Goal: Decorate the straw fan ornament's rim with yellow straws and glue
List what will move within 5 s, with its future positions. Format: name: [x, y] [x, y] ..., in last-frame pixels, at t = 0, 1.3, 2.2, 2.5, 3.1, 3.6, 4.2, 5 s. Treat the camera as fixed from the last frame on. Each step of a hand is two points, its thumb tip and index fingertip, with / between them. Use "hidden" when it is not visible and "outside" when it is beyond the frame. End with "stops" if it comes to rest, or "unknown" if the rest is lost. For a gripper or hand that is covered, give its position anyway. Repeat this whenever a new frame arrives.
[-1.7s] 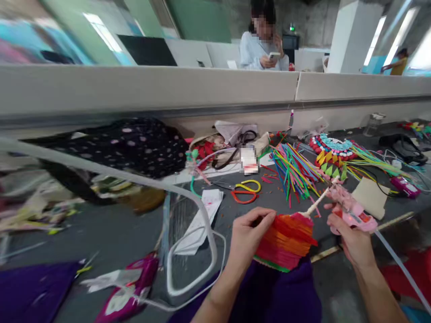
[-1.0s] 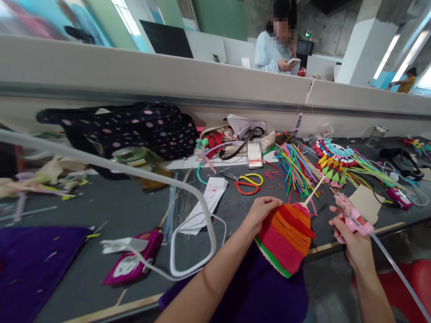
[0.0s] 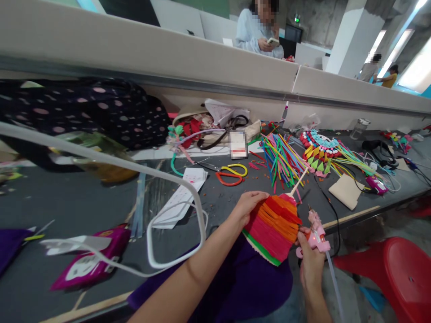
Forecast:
striped straw fan with stick handle: [273, 228] [281, 228] [280, 222] [282, 220] [290, 222] stops
pink hot glue gun: [317, 234] [325, 245] [325, 252] [325, 254] [317, 251] stops
left hand: [270, 196]/[270, 196] [284, 196]/[282, 197] [306, 228]/[308, 222] [307, 225]/[306, 226] [305, 220]/[303, 219] stops
right hand: [300, 233]/[305, 228] [311, 242]/[311, 239] [317, 251]/[309, 257] [316, 251]/[308, 257] [309, 248]/[301, 256] [306, 246]/[299, 254] [304, 246]/[299, 239] [306, 247]/[303, 234]

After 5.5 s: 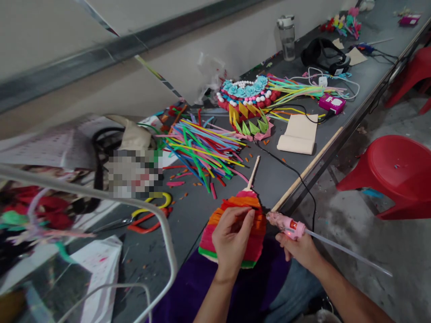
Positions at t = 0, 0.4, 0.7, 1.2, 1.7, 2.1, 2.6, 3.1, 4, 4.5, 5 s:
striped straw fan with stick handle: [234, 228] [234, 229] [232, 230] [226, 234] [222, 236] [222, 238] [223, 237] [221, 236] [220, 237] [219, 236] [220, 232]
pink hot glue gun: [288, 226] [291, 224] [292, 224] [321, 171] [285, 148] [283, 145] [305, 128] [311, 128] [312, 129] [309, 130] [300, 129]
left hand: [252, 213]/[252, 212] [252, 212]/[252, 212] [253, 212]/[252, 211] [253, 212]/[253, 212] [251, 214]/[253, 214] [251, 213]/[254, 214] [251, 215]/[254, 214] [251, 214]/[255, 212] [251, 214]/[254, 212] [250, 214]/[254, 212] [251, 231]/[252, 222]
right hand: [275, 236]/[272, 217] [278, 234]/[276, 237] [282, 233]/[282, 243] [322, 173]/[315, 169] [286, 150]/[289, 150] [285, 149]/[287, 148] [306, 132]/[308, 131] [310, 127]/[315, 131] [331, 130]/[320, 131] [326, 145]/[316, 143] [287, 197]/[280, 193]

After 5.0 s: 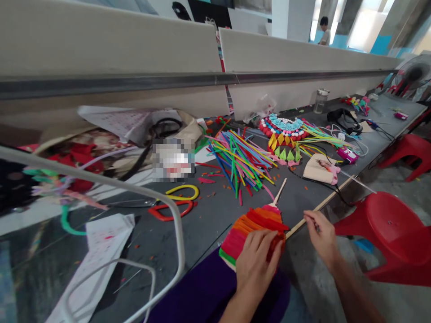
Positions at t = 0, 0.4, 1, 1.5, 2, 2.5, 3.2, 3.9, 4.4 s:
left hand: [278, 242]/[280, 234] [281, 249]/[285, 227] [286, 249]/[286, 228] [283, 250]/[284, 228] [286, 249]/[285, 229] [285, 250]/[286, 230] [283, 251]/[284, 230] [285, 250]/[285, 231] [277, 268]/[281, 245]
right hand: [310, 219]/[303, 215] [295, 241]/[285, 231] [296, 235]/[286, 226] [295, 237]/[283, 229] [296, 239]/[283, 231] [297, 239]/[284, 231] [297, 237]/[290, 235] [296, 231]/[290, 230] [281, 198]/[274, 200]

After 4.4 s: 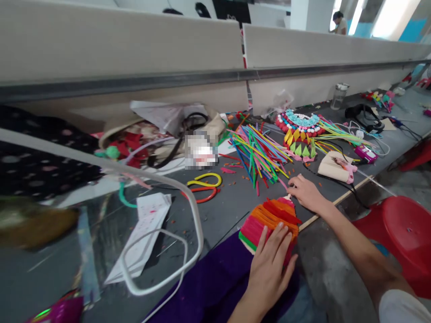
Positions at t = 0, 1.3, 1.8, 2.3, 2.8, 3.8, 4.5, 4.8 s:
striped straw fan with stick handle: [268, 228] [182, 204] [191, 198] [198, 196] stops
left hand: [289, 254]/[294, 234] [194, 237]/[199, 224] [199, 220]/[203, 214] [199, 218]/[204, 208] stops
right hand: [294, 191]/[287, 193] [210, 255]/[216, 246] [231, 203]/[236, 205] [231, 202]/[237, 205] [229, 203]/[236, 207] stops

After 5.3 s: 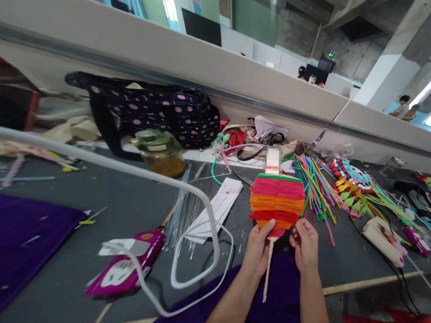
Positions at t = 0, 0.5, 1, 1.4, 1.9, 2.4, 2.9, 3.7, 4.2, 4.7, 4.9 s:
striped straw fan with stick handle: [277, 203] [277, 204] [276, 205] [276, 205] [274, 204] [273, 202] [285, 203] [290, 210] [290, 214] stops
left hand: [278, 221]/[276, 214] [277, 221]/[276, 215] [278, 221]/[276, 216] [278, 221]/[277, 216] [276, 220]/[274, 215] [275, 220]/[274, 218] [276, 225]/[276, 221] [265, 224]/[262, 231] [253, 229]/[264, 233] [265, 235]/[262, 237] [264, 236]/[263, 239]
right hand: [297, 222]/[297, 228] [296, 222]/[295, 228] [297, 222]/[296, 227] [297, 222]/[296, 227] [303, 220]/[299, 225] [282, 237]/[281, 237] [276, 248]/[276, 251] [282, 260]/[282, 264] [284, 266]/[283, 269] [284, 267]/[284, 273] [284, 268]/[285, 272]

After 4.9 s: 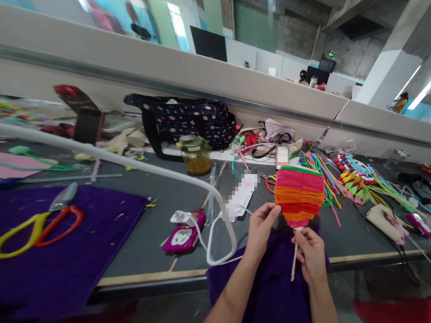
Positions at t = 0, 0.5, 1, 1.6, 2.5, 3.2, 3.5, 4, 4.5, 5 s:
striped straw fan with stick handle: [299, 195] [301, 197] [303, 200] [302, 200] [298, 188] [293, 181] [292, 180] [291, 179] [285, 182] [288, 185]
left hand: [281, 207]/[279, 211] [280, 211]/[279, 217] [281, 216]/[278, 219] [281, 218]/[280, 214] [281, 202]/[282, 199] [280, 191]/[280, 192] [279, 189]/[279, 191] [301, 200]/[301, 198] [298, 200]/[292, 197] [299, 204]/[294, 199]
right hand: [297, 233]/[297, 238] [299, 237]/[300, 243] [300, 241]/[301, 246] [300, 245]/[301, 249] [297, 226]/[298, 231] [295, 213]/[297, 219] [295, 212]/[297, 218] [290, 213]/[290, 220] [309, 204]/[305, 207] [310, 202]/[307, 204]

